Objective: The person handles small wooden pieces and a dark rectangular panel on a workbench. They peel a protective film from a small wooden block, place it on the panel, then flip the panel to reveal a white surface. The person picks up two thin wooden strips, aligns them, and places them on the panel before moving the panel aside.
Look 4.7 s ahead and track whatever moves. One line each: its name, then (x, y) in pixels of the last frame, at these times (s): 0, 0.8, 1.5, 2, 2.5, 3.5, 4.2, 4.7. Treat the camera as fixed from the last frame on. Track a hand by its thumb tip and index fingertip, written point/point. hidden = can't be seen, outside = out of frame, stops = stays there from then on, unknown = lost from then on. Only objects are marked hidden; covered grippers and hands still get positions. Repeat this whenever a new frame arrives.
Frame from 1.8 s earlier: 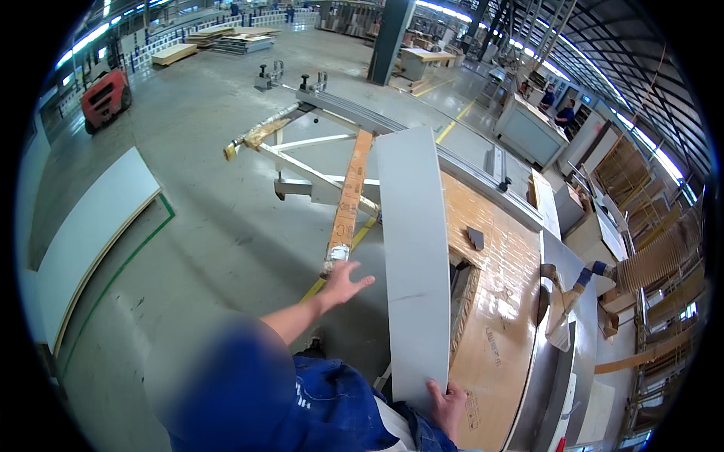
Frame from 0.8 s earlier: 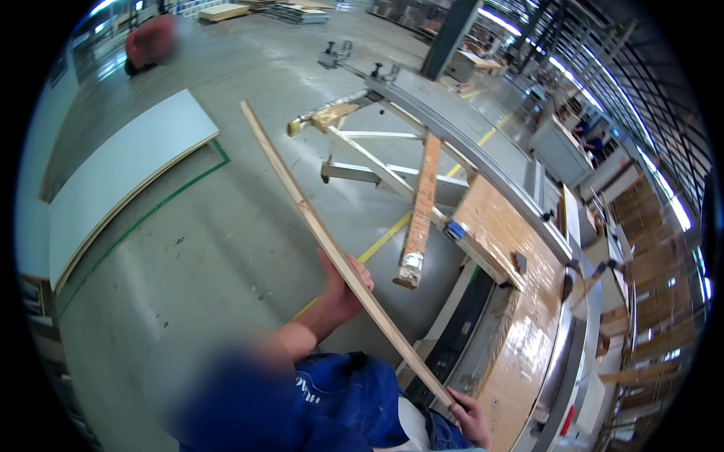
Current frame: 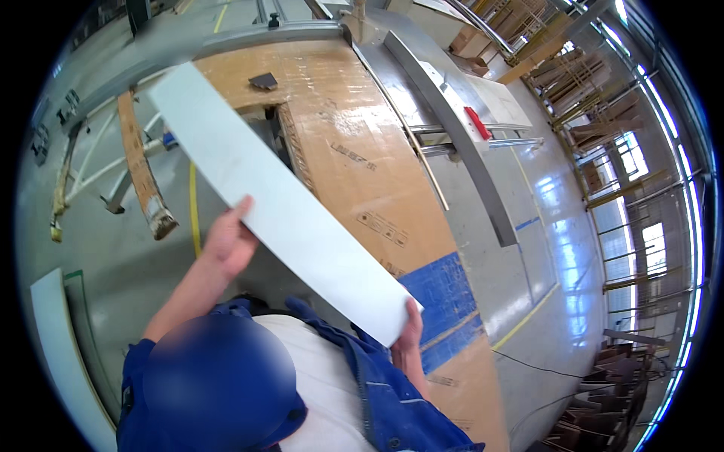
long panel with white and dark faces: (275, 209) (314, 143) (311, 129) stops
thin wooden strip: (398, 115) (398, 115) (400, 101) (358, 109) (378, 83) (315, 167) (264, 177) (276, 171)
left hand: (250, 198)/(258, 191) (301, 234)/(308, 238) (269, 201)/(268, 202) (325, 161)/(326, 169) (279, 170)/(289, 176) (181, 253)/(185, 245) (220, 179)/(223, 167) (188, 163)/(185, 152)
right hand: (410, 299)/(396, 289) (338, 241)/(338, 237) (431, 173)/(432, 184) (345, 205)/(340, 212) (340, 138)/(324, 129) (398, 121)/(394, 111) (321, 159)/(308, 162) (382, 173)/(370, 166)

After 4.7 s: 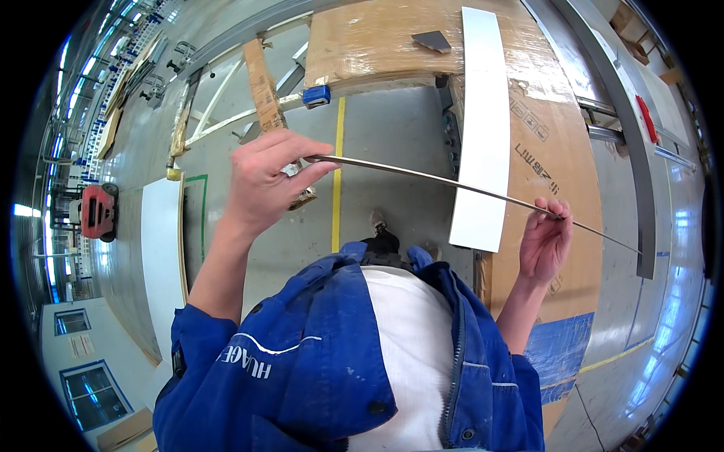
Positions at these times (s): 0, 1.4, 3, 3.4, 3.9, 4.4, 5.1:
thin wooden strip: (452, 183) (522, 179) (528, 181) (525, 190) (485, 194) (487, 202) (478, 204)
left hand: (330, 165)/(326, 150) (408, 225)/(403, 240) (403, 218)/(391, 237) (411, 224)/(407, 235) (462, 202)/(462, 204) (467, 206)/(467, 213) (456, 205)/(462, 216)
right hand: (571, 220)/(562, 209) (500, 181)/(483, 181) (536, 189)/(523, 182) (523, 194)/(515, 193) (481, 199)/(469, 199) (475, 208)/(467, 208) (469, 211)/(457, 210)

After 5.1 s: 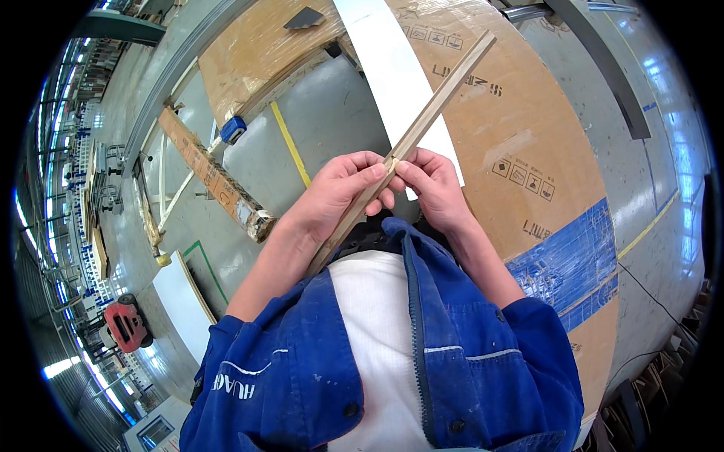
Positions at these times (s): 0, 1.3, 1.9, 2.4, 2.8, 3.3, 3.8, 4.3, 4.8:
thin wooden strip: (400, 151) (412, 144) (419, 148) (431, 147) (441, 146) (441, 132) (439, 135) (446, 145) (373, 105)
left hand: (380, 164)/(395, 171) (381, 162)/(389, 178) (387, 180)/(387, 189) (392, 181)/(394, 190) (395, 179)/(398, 183) (387, 178)/(391, 187) (387, 183)/(389, 193) (389, 200)/(384, 203) (367, 179)/(356, 183)
right hand: (399, 162)/(388, 167) (397, 172)/(392, 174) (398, 177)/(395, 193) (405, 176)/(400, 194) (409, 172)/(400, 187) (416, 161)/(412, 181) (401, 171)/(402, 191) (427, 164)/(427, 182) (436, 177)/(458, 151)

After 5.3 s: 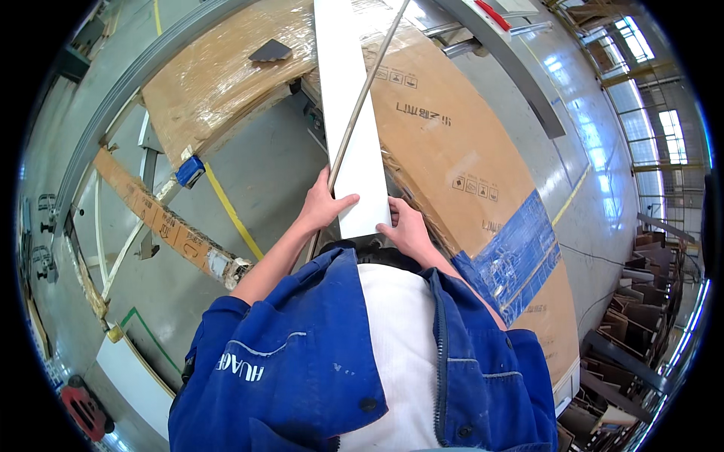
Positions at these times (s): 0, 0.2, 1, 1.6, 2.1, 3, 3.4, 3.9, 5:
long panel with white and dark faces: (347, 102) (351, 100) (405, 169) (396, 175) (382, 171) (390, 168) stops
thin wooden strip: (354, 119) (368, 123) (410, 146) (411, 158) (400, 160) (375, 148) (371, 147) (369, 145) (363, 141)
left hand: (356, 197)/(329, 164) (359, 196)/(339, 166) (353, 219)/(369, 177) (347, 210)/(351, 184) (325, 221)/(316, 202) stops
right hand: (379, 227)/(388, 201) (378, 228)/(385, 209) (437, 141)/(427, 138) (438, 135)/(435, 139) (435, 131)/(432, 136) stops

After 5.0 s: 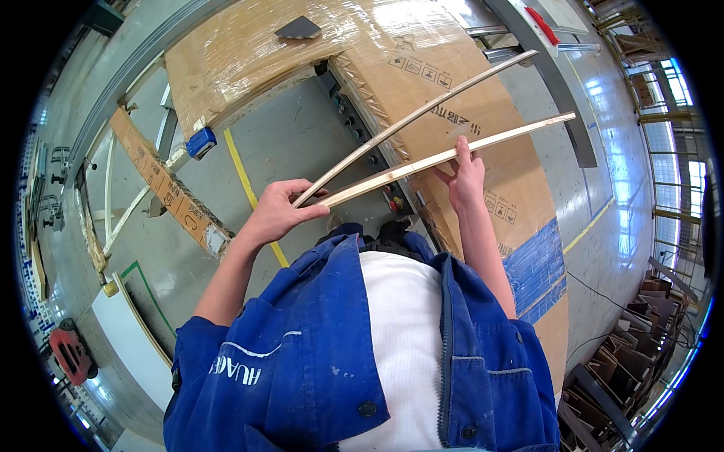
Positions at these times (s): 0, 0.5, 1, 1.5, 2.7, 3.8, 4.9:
long panel with white and dark faces: (402, 172) (401, 171) (401, 172) (399, 172) (428, 157) (442, 152) (435, 155)
thin wooden strip: (379, 138) (378, 138) (378, 137) (376, 137) (360, 140) (429, 105) (429, 105)
left hand: (325, 212)/(323, 197) (325, 212)/(322, 197) (326, 210)/(322, 196) (324, 211)/(321, 195) (308, 200)/(294, 191) (389, 172)/(385, 156) (347, 206)/(350, 180)
right hand: (460, 138)/(457, 140) (460, 138)/(456, 141) (460, 138)/(457, 140) (459, 137)/(456, 140) (467, 131)/(476, 130) (468, 132)/(477, 131) (519, 117)/(519, 120)

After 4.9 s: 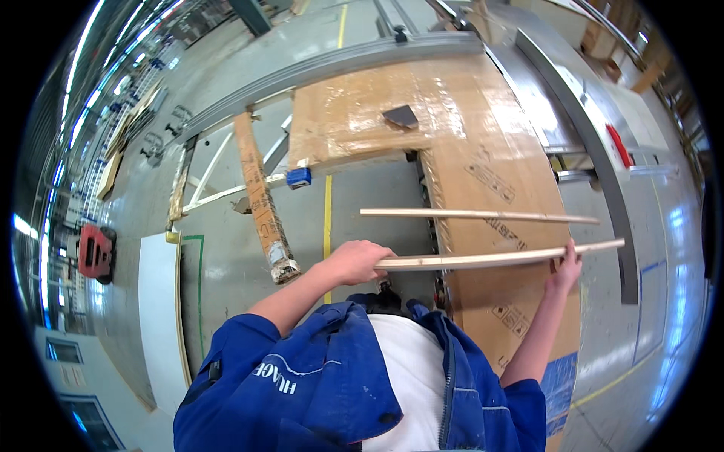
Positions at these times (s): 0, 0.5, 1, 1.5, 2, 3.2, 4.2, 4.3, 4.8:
long panel with white and dark faces: (475, 261) (486, 274) (462, 257) (443, 279) (452, 294) (451, 286) (448, 277) (447, 277) (440, 278)
left hand: (383, 278)/(395, 259) (388, 305)/(406, 275) (432, 263)/(441, 222) (483, 270)/(519, 241) (556, 264)/(567, 231) (611, 154)/(608, 173) (595, 161)/(592, 170) (595, 162)/(592, 170) (595, 161)/(590, 178)
right hand: (569, 240)/(570, 244) (531, 262)/(521, 257) (534, 272)/(514, 251) (518, 279)/(489, 249) (494, 288)/(451, 283) (444, 283)/(402, 284) (459, 287)/(398, 284) (458, 286)/(400, 282) (453, 293)/(389, 267)

